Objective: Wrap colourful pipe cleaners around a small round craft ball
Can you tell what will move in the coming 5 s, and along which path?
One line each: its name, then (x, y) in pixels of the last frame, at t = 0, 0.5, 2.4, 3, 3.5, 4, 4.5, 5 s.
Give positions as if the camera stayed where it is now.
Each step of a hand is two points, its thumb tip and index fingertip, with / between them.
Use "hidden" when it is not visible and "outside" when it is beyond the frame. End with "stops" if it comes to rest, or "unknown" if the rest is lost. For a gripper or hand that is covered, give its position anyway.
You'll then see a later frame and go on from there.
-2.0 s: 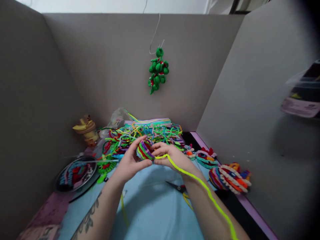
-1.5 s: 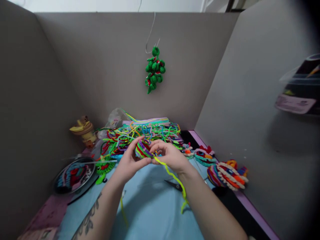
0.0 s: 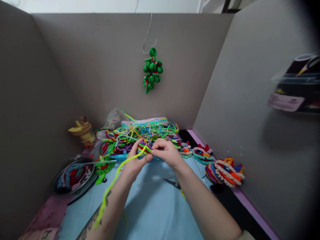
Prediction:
multicoloured pipe cleaner ball: (145, 147) (143, 147) (148, 160) (149, 162) (146, 161) (145, 159) (146, 159) (146, 155)
neon yellow pipe cleaner: (115, 179) (122, 185) (154, 139) (147, 139) (144, 146) (144, 148) (143, 144) (130, 143)
left hand: (153, 154)/(143, 139) (150, 151)/(141, 138) (152, 168)/(151, 147) (155, 175)/(156, 151) (153, 171)/(152, 150) (152, 166)/(152, 151) (152, 166)/(152, 151) (147, 157)/(147, 144)
right hand: (151, 151)/(153, 153) (149, 154)/(149, 155) (158, 149)/(156, 148) (151, 152)/(151, 150) (152, 155)/(150, 154) (152, 154)/(150, 158) (152, 153)/(148, 156) (152, 150)/(150, 149)

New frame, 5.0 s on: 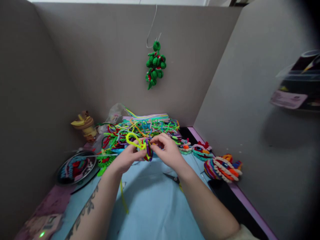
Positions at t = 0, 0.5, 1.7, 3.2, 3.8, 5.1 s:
multicoloured pipe cleaner ball: (146, 149) (148, 152) (145, 148) (143, 145) (148, 150) (135, 144)
neon yellow pipe cleaner: (132, 137) (128, 134) (141, 142) (150, 140) (150, 142) (160, 145)
left hand: (148, 151)/(148, 139) (149, 152)/(151, 144) (145, 151)/(145, 136) (145, 148)/(144, 135) (146, 150)/(149, 137) (141, 148)/(141, 135)
right hand: (153, 145)/(151, 144) (152, 146)/(149, 149) (156, 146)/(148, 147) (158, 146)/(155, 139) (158, 142)/(152, 141) (157, 143)/(163, 150)

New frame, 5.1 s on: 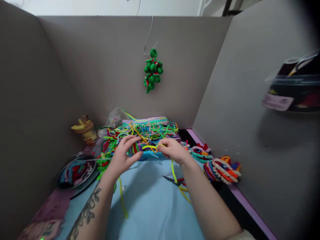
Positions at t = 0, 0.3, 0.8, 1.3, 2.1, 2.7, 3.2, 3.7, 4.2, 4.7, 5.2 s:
multicoloured pipe cleaner ball: (134, 147) (123, 142) (149, 150) (148, 150) (148, 151) (148, 151) (146, 149) (148, 149) (142, 147) (137, 146) (136, 145)
neon yellow pipe cleaner: (159, 148) (148, 130) (157, 127) (158, 131) (158, 131) (158, 131) (157, 132) (157, 134) (147, 133) (140, 133) (138, 130)
left hand: (140, 151)/(140, 138) (127, 139)/(126, 130) (145, 148)/(148, 140) (148, 149)/(148, 140) (148, 149)/(149, 140) (148, 149)/(149, 141) (146, 147)/(146, 139) (146, 147)/(147, 139) (143, 143)/(139, 135) (144, 147)/(133, 135) (141, 146)/(131, 136)
right hand: (155, 146)/(161, 152) (161, 140)/(160, 145) (153, 143)/(154, 142) (150, 147)/(154, 144) (152, 145)/(156, 142) (151, 146)/(155, 143) (149, 149)/(148, 146) (153, 144)/(154, 143) (151, 151)/(146, 146) (151, 157)/(142, 155) (150, 158)/(139, 156)

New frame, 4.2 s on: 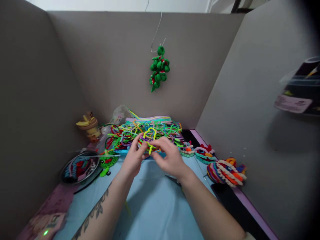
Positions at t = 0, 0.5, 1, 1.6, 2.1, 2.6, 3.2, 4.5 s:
multicoloured pipe cleaner ball: (146, 145) (141, 143) (140, 143) (128, 142) (142, 142) (149, 145) (149, 148) (152, 160)
neon yellow pipe cleaner: (151, 131) (145, 130) (143, 128) (145, 177) (149, 175) (159, 169) (158, 176) (151, 173)
left hand: (148, 141)/(143, 133) (148, 145)/(137, 133) (146, 144)/(136, 134) (134, 138)/(124, 131) (150, 146)/(137, 132) (153, 151)/(154, 147) (152, 148)/(152, 147) (150, 156)/(147, 150)
right hand: (155, 149)/(151, 144) (155, 155)/(147, 153) (154, 156)/(144, 154) (164, 201)/(156, 223) (150, 148)/(151, 147) (158, 143)/(154, 145) (157, 144)/(154, 147) (153, 155)/(153, 158)

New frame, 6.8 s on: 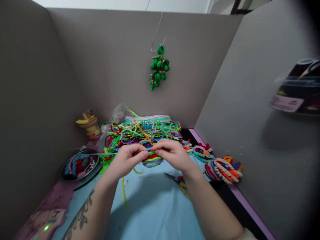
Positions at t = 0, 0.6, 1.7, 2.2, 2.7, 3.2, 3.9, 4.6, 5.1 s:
multicoloured pipe cleaner ball: (152, 158) (152, 154) (155, 159) (157, 155) (154, 140) (146, 144) (146, 161) (142, 143) (140, 141)
neon yellow pipe cleaner: (140, 163) (145, 152) (153, 156) (150, 154) (144, 135) (142, 129) (159, 151) (162, 160) (144, 134)
left hand: (149, 153)/(146, 159) (146, 153)/(146, 145) (153, 159)/(154, 153) (150, 155)/(153, 149) (143, 142)/(135, 131) (153, 153)/(144, 131) (148, 175)/(154, 150) (147, 152)/(144, 131) (148, 147)/(140, 131)
right hand: (155, 150)/(150, 152) (153, 145)/(156, 152) (157, 152)/(156, 151) (161, 147)/(160, 146) (160, 139)/(160, 141) (150, 153)/(152, 154) (163, 140)/(155, 138) (156, 145)/(155, 144) (156, 144)/(154, 137)

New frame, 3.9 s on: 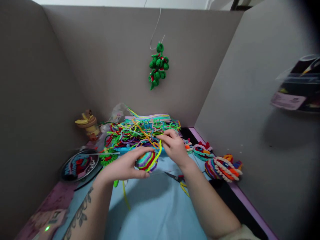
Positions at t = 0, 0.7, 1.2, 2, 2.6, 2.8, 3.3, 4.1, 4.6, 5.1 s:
multicoloured pipe cleaner ball: (146, 161) (142, 143) (140, 141) (134, 137) (146, 143) (145, 142) (145, 141) (141, 141) (149, 145) (149, 146)
neon yellow pipe cleaner: (159, 151) (163, 160) (144, 134) (149, 141) (169, 174) (159, 172) (163, 176) (146, 163) (168, 133) (157, 140)
left hand: (148, 175)/(155, 150) (147, 151)/(143, 131) (148, 147)/(140, 131) (143, 143)/(130, 126) (154, 152)/(145, 133) (152, 148)/(143, 132) (152, 149)/(141, 133) (141, 139)/(141, 136) (156, 155)/(149, 137) (143, 150)/(146, 136)
right hand: (163, 140)/(155, 138) (156, 145)/(155, 143) (156, 143)/(154, 137) (164, 147)/(160, 147) (154, 148)/(154, 154) (154, 146)/(149, 145) (152, 144)/(153, 145) (147, 161)/(138, 160) (167, 135)/(161, 133) (161, 146)/(157, 148)

